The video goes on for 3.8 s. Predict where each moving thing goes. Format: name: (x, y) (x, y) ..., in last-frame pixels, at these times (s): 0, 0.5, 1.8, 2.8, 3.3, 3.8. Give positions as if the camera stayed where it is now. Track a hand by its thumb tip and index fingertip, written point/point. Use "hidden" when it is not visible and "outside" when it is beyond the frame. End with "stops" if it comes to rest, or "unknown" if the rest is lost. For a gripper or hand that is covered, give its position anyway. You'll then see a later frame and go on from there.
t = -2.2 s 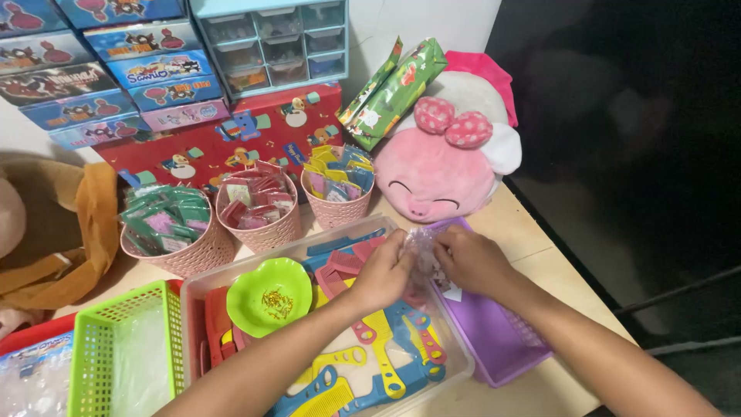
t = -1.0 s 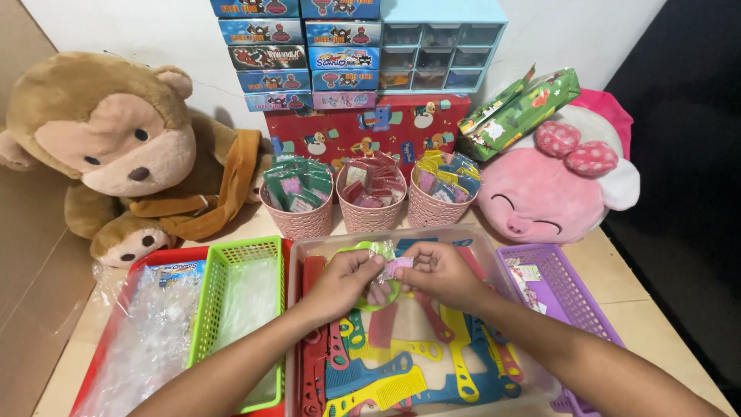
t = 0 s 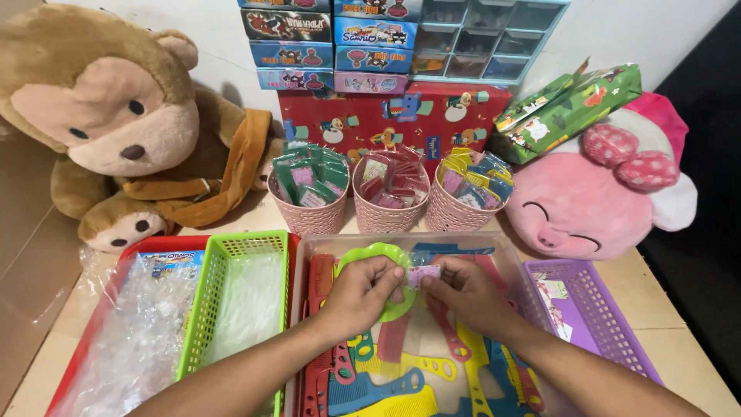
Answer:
right hand: (422, 279)/(430, 289) (411, 284)/(417, 290) (414, 278)/(424, 284) (415, 278)/(424, 287) (416, 280)/(424, 288) (412, 281)/(411, 283)

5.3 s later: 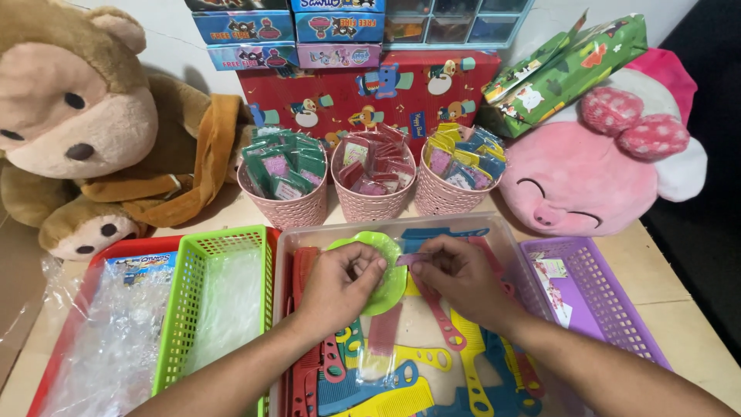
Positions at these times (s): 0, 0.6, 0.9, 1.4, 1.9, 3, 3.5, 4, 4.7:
left hand: (381, 265)/(384, 268) (384, 267)/(388, 270) (384, 267)/(388, 268) (386, 269)/(390, 267) (386, 270)/(393, 267) (390, 277)/(396, 274) stops
right hand: (417, 268)/(416, 262) (418, 273)/(421, 262) (419, 269)/(427, 264) (416, 277)/(423, 271) (413, 282)/(418, 272) (413, 269)/(413, 275) (411, 270)/(415, 281) (413, 270)/(415, 281) (415, 266)/(415, 274)

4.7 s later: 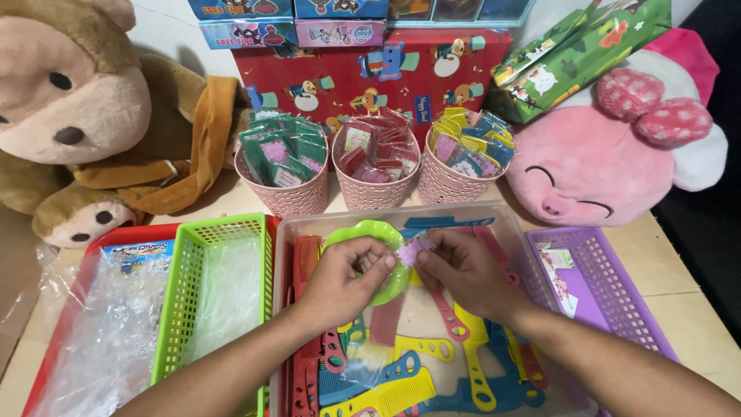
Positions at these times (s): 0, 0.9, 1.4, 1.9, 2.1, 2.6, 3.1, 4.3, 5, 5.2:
right hand: (419, 255)/(418, 263) (418, 257)/(422, 259) (424, 260)/(428, 257) (421, 257)/(420, 245) (420, 257)/(419, 247) (420, 258)/(422, 248) stops

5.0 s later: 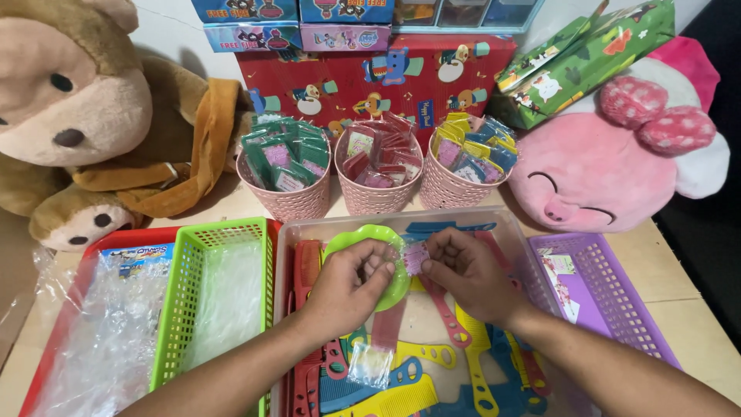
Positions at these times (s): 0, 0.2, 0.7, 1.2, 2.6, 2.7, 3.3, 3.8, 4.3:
small pink patterned label card: (415, 257) (415, 257) (415, 258) (422, 256) (433, 259) (436, 260) (431, 250) stops

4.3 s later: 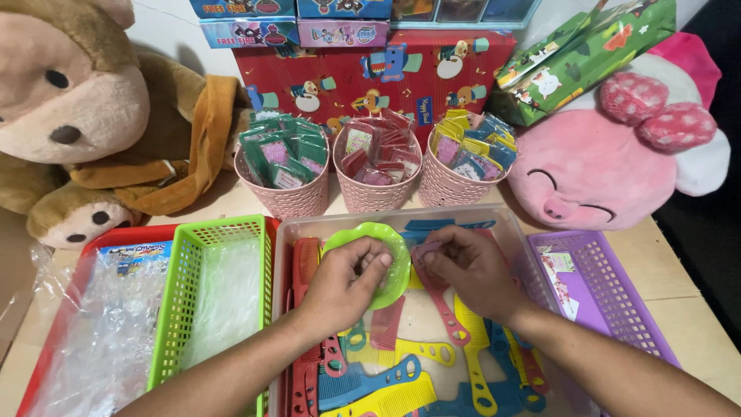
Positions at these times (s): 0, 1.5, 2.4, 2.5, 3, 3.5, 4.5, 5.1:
small pink patterned label card: (426, 251) (423, 251) (416, 254) (414, 255) (404, 261) (401, 269) (403, 274) (397, 277)
left hand: (387, 257)/(393, 264) (396, 276)/(392, 278) (391, 266)/(395, 272) (393, 264)/(396, 271) (392, 260)/(395, 269) (393, 261)/(396, 269) (396, 273)/(399, 271) (396, 269)/(400, 270)
right hand: (426, 256)/(422, 247) (428, 244)/(425, 258) (432, 249)/(429, 229) (432, 248)/(427, 228) (424, 259)/(419, 244) (420, 268)/(412, 252) (417, 266)/(423, 259) (413, 275)/(410, 264)

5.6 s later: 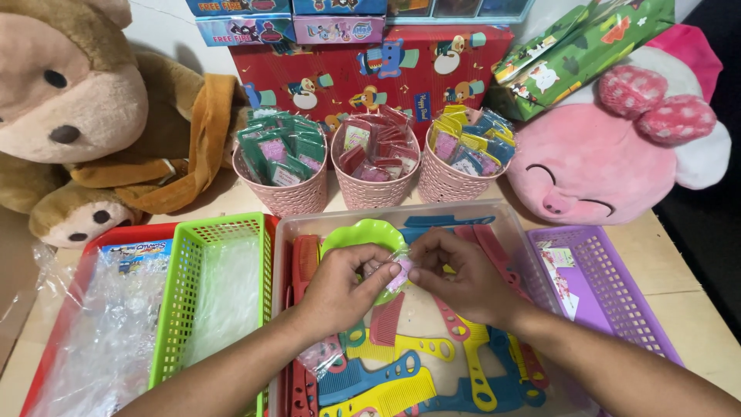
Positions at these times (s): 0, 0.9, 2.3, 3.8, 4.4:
left hand: (394, 267)/(398, 266) (395, 274)/(396, 281) stops

